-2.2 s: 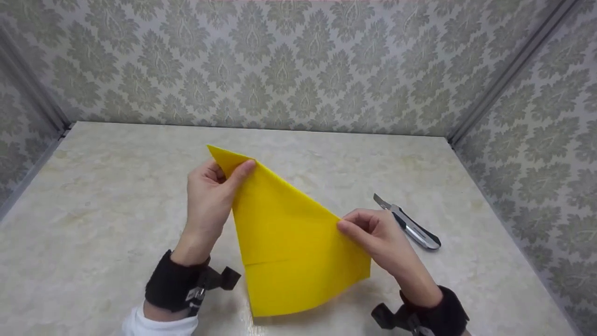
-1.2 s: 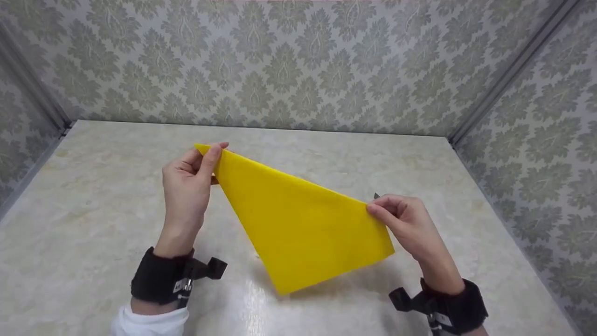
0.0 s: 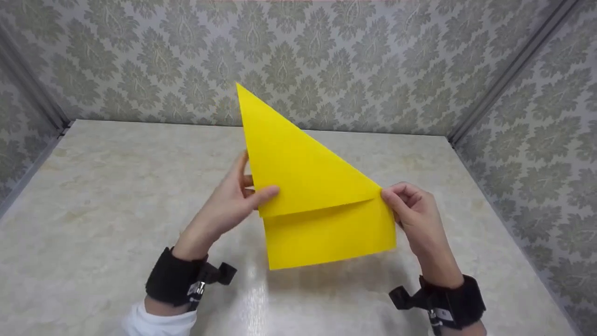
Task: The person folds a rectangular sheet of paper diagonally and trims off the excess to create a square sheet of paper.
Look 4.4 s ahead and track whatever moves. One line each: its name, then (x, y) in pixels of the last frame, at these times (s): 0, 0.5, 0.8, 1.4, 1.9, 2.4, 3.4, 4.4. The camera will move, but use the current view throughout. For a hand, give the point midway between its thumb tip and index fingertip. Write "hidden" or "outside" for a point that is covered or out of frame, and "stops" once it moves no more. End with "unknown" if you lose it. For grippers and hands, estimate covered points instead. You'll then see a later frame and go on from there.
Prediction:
yellow paper sheet: (308, 191) (309, 187) (311, 188) (312, 184) (298, 160) (300, 152) (304, 163) (342, 195)
left hand: (259, 158) (277, 183) (268, 189) (283, 200) (275, 184) (271, 179) (290, 187) (284, 178)
right hand: (375, 192) (371, 189) (374, 190) (377, 191) (368, 200) (369, 195) (380, 182) (394, 171)

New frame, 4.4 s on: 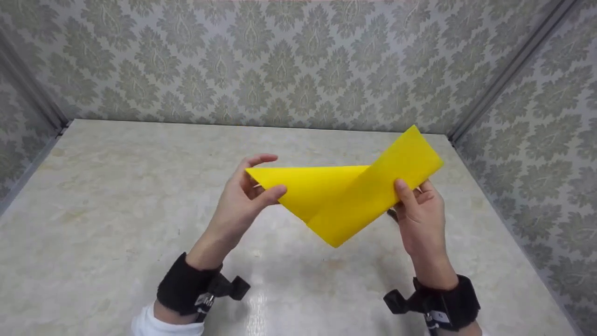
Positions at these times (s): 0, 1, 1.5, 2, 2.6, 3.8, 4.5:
yellow paper sheet: (340, 194) (349, 233) (332, 257) (327, 276) (325, 228) (321, 259) (323, 261)
left hand: (282, 178) (323, 247) (310, 198) (312, 215) (256, 182) (300, 239) (301, 241)
right hand: (393, 170) (368, 188) (339, 217) (318, 243) (357, 211) (337, 226) (340, 230)

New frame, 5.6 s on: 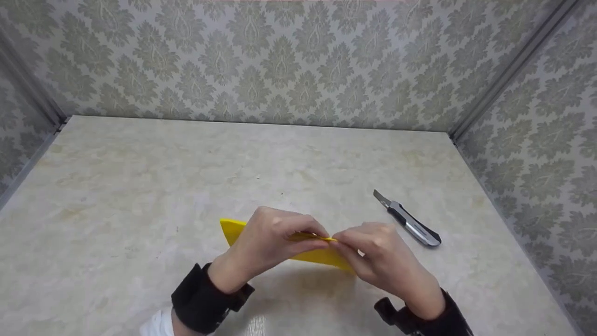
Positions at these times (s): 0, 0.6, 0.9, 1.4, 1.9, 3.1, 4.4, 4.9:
yellow paper sheet: (312, 255) (321, 242) (320, 227) (323, 224) (320, 226) (316, 223) (299, 246) (294, 249)
left hand: (321, 240) (300, 224) (257, 195) (252, 192) (254, 189) (248, 183) (294, 215) (306, 251)
right hand: (326, 244) (340, 230) (354, 215) (359, 206) (354, 209) (360, 207) (323, 222) (326, 236)

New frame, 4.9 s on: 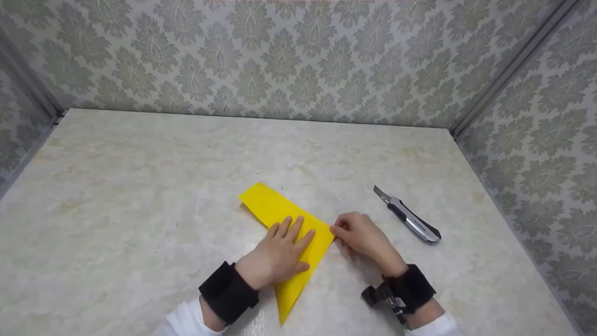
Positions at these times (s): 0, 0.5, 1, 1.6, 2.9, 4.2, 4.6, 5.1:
yellow paper sheet: (294, 245) (290, 242) (289, 240) (285, 233) (288, 234) (290, 242) (294, 242) (300, 244)
silver and black utility knife: (409, 217) (409, 217) (406, 216) (388, 235) (369, 250) (362, 244) (359, 240) (355, 234)
right hand: (326, 231) (394, 202) (396, 211) (372, 232) (351, 247) (348, 239) (345, 236) (340, 230)

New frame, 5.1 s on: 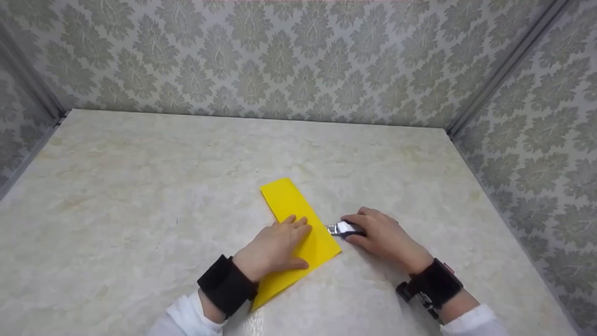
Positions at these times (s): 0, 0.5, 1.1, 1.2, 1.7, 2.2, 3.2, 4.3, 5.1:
yellow paper sheet: (298, 240) (300, 242) (312, 257) (313, 258) (305, 276) (300, 269) (288, 247) (300, 190) (298, 201)
silver and black utility knife: (352, 229) (348, 223) (349, 211) (350, 210) (357, 205) (385, 200) (400, 210) stops
yellow paper strip: hidden hidden hidden hidden (326, 242) (321, 233) (312, 217) (360, 200) (360, 200)
left hand: (304, 243) (307, 247) (317, 262) (318, 265) (321, 272) (317, 260) (289, 247) (266, 182) (261, 200)
right hand: (338, 227) (336, 222) (335, 209) (335, 208) (343, 203) (374, 199) (306, 237) (312, 188) (317, 206)

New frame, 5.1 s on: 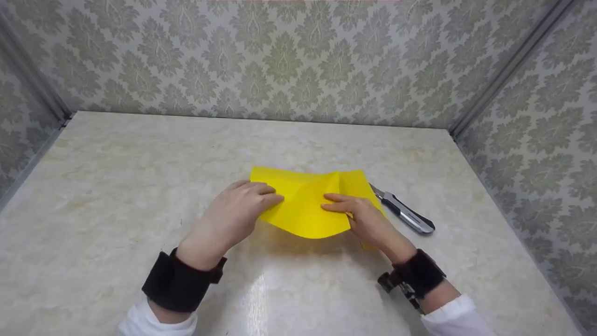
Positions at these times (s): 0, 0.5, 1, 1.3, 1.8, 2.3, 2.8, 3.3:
yellow paper sheet: (301, 203) (292, 217) stops
left hand: (265, 201) (267, 232) (267, 228) (267, 225) (264, 224) (258, 230) (255, 230) (253, 230)
right hand: (321, 207) (319, 226) (317, 222) (291, 232) (288, 220) (309, 197) stops

